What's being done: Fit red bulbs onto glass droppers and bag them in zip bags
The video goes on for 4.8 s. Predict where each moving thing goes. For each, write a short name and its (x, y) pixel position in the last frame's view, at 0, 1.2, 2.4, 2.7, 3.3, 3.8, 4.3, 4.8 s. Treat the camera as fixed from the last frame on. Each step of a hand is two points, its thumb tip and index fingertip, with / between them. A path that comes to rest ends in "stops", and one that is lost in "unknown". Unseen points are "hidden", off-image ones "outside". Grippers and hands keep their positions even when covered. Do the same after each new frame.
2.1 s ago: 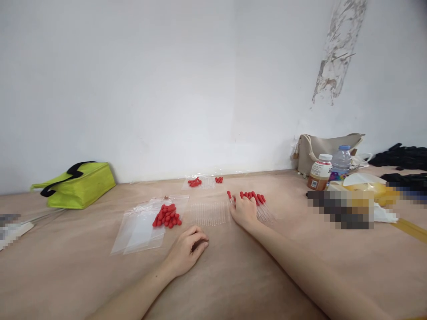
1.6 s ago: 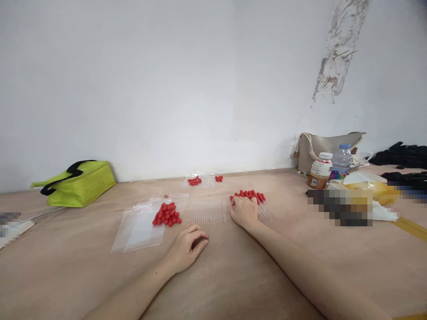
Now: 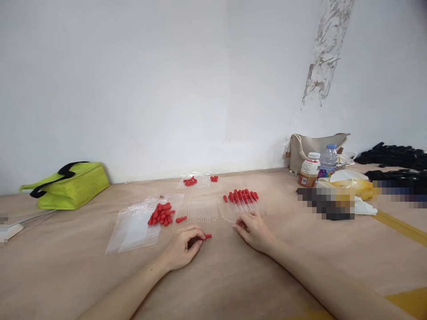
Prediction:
red rubber bulb: (207, 236) (210, 241) (231, 195) hidden hidden hidden hidden hidden
glass dropper tube: (230, 222) (219, 240) (233, 202) hidden hidden hidden hidden hidden
red rubber bulb: (181, 219) (181, 219) (181, 219) (181, 219) (182, 219) (205, 234) (205, 233) (209, 242)
glass dropper tube: hidden hidden hidden hidden hidden (224, 226) (216, 234) (218, 241)
left hand: (204, 239)/(208, 242) (213, 243)/(214, 248) (205, 243)/(207, 241) (205, 243)/(208, 241) (183, 218)/(184, 218) (209, 238)/(212, 234) (208, 236)/(211, 239) (212, 245)/(212, 249)
right hand: (236, 224)/(238, 227) (224, 239)/(223, 244) (232, 202)/(233, 202) (223, 204)/(225, 206) (225, 204)/(224, 203) (232, 228)/(223, 226) (224, 236)/(216, 235) (225, 240)/(222, 244)

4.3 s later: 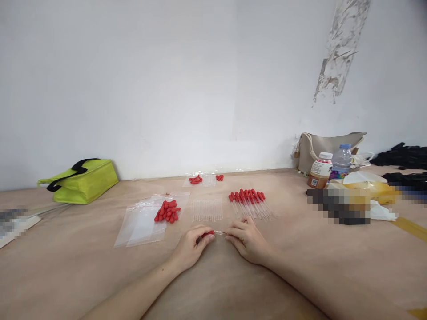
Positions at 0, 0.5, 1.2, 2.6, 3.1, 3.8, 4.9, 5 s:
red rubber bulb: (210, 232) (214, 241) (222, 213) hidden hidden hidden hidden hidden
glass dropper tube: (221, 233) (223, 240) (231, 222) hidden hidden hidden hidden hidden
red rubber bulb: hidden hidden hidden hidden hidden (204, 234) (211, 240) (211, 241)
glass dropper tube: hidden hidden hidden hidden (228, 198) (228, 230) (221, 239) (220, 241)
left hand: (213, 235)/(216, 238) (217, 244)/(217, 248) (206, 236)/(208, 225) (208, 239)/(211, 239) (175, 210)/(175, 210) (207, 235)/(209, 237) (216, 242)/(216, 248) (216, 243)/(216, 249)
right hand: (229, 236)/(221, 234) (230, 240)/(227, 244) (236, 223)/(235, 229) (221, 205)/(224, 199) (229, 203)/(228, 198) (235, 232)/(231, 233) (227, 239)/(221, 242) (227, 240)/(222, 243)

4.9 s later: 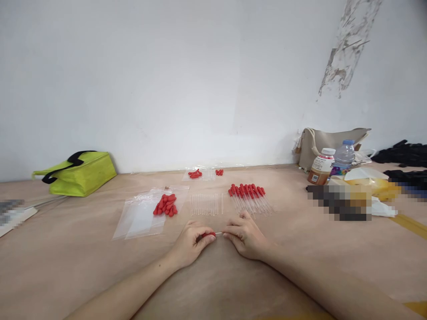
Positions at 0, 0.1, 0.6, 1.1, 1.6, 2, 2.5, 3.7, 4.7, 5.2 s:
red rubber bulb: (211, 234) (210, 235) (209, 232) (209, 228) (228, 188) (226, 189) (225, 192) hidden hidden hidden
glass dropper tube: (220, 233) (220, 234) (218, 234) (222, 231) (230, 196) (228, 197) hidden hidden hidden hidden
red rubber bulb: hidden hidden hidden hidden hidden hidden hidden (170, 211) (206, 226) (208, 227)
glass dropper tube: hidden hidden hidden hidden hidden hidden hidden (228, 196) (221, 223) (218, 228)
left hand: (215, 235)/(216, 241) (216, 236)/(215, 242) (214, 236)/(215, 237) (210, 237)/(212, 222) (207, 236)/(210, 230) (207, 235)/(211, 229) (207, 235)/(211, 230) (178, 210)/(172, 212) (207, 226)/(208, 228) (210, 228)/(213, 232)
right hand: (227, 233)/(220, 235) (227, 233)/(222, 236) (224, 235)/(223, 237) (231, 228)/(232, 232) (230, 196)/(229, 195) (227, 198)/(227, 200) (228, 200)/(229, 204) (231, 197)/(231, 197) (231, 228)/(224, 225) (229, 232)/(220, 229)

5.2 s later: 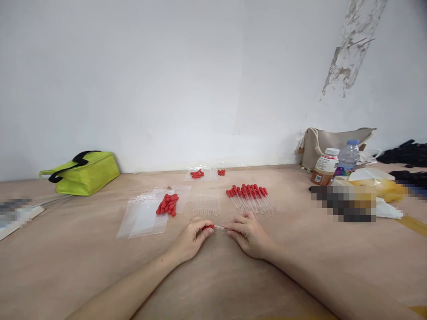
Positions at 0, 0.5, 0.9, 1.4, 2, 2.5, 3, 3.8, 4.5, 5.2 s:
red rubber bulb: (210, 227) (211, 234) (212, 237) (230, 194) (224, 194) hidden hidden hidden hidden hidden
glass dropper tube: (221, 228) (220, 233) (221, 236) (235, 203) (228, 202) hidden hidden hidden hidden hidden
glass dropper tube: hidden hidden hidden hidden hidden hidden hidden (225, 222) (221, 228) (220, 234)
left hand: (213, 228)/(215, 232) (215, 235)/(215, 240) (217, 238)/(217, 242) (209, 231)/(213, 226) (209, 233)/(213, 232) (209, 233)/(213, 232) (175, 204)/(170, 206) (211, 233)/(213, 232) (212, 230)/(214, 234) (215, 236)/(215, 239)
right hand: (231, 231)/(222, 229) (231, 233)/(226, 236) (227, 235)/(226, 241) (236, 203)/(235, 205) (234, 194)/(237, 197) (222, 200)/(224, 202) (230, 200)/(232, 202) (235, 224)/(231, 225) (230, 230)/(226, 232) (226, 232)/(226, 238)

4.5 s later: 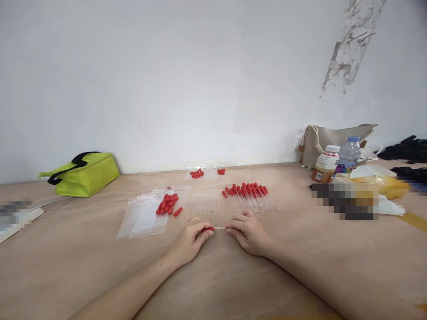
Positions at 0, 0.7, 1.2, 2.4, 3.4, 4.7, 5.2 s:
red rubber bulb: (210, 229) (210, 235) (224, 201) hidden hidden hidden hidden
glass dropper tube: (221, 228) (220, 234) (233, 210) hidden hidden hidden hidden
red rubber bulb: (177, 212) (177, 212) (177, 212) hidden (204, 218) (212, 233) (211, 236)
glass dropper tube: hidden hidden hidden hidden (230, 197) (220, 230) (221, 234)
left hand: (213, 230)/(214, 234) (215, 236)/(215, 239) (209, 231)/(213, 220) (191, 212)/(191, 211) (205, 220)/(208, 217) (214, 232)/(215, 236) (215, 239)/(215, 242)
right hand: (230, 230)/(226, 232) (226, 232)/(227, 238) (239, 212)/(238, 216) (223, 198)/(224, 198) (233, 202)/(231, 204) (227, 228)/(221, 230) (226, 234)/(228, 241)

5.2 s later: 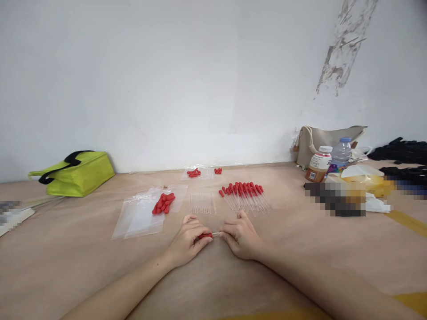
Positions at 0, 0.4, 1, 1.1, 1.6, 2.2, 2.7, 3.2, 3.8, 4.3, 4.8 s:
red rubber bulb: (207, 235) (209, 231) (231, 186) (230, 186) hidden hidden hidden hidden hidden hidden hidden
glass dropper tube: (217, 233) (215, 231) (234, 193) (232, 194) hidden hidden hidden hidden hidden hidden hidden
red rubber bulb: hidden hidden hidden hidden hidden hidden hidden hidden (183, 209) (206, 228) (206, 225)
glass dropper tube: hidden hidden hidden hidden hidden hidden hidden hidden (226, 206) (218, 223) (216, 225)
clear zip bag with pile of red bulbs: (163, 204) (163, 204) (163, 204) (163, 204) (163, 204) (169, 202) (180, 209) stops
left hand: (211, 237)/(212, 240) (209, 233)/(213, 235) (204, 227)/(207, 228) (204, 227)/(207, 228) (204, 229)/(207, 228) (174, 196)/(173, 192) (190, 199)/(190, 198) unknown
right hand: (222, 232)/(224, 239) (218, 230)/(220, 236) (233, 193)/(233, 192) (231, 193)/(231, 192) (225, 195)/(227, 197) (215, 199)/(217, 202) (228, 201)/(228, 202) (232, 205)/(229, 202) (226, 207)/(225, 209) (226, 222)/(222, 223) (223, 226)/(219, 228)

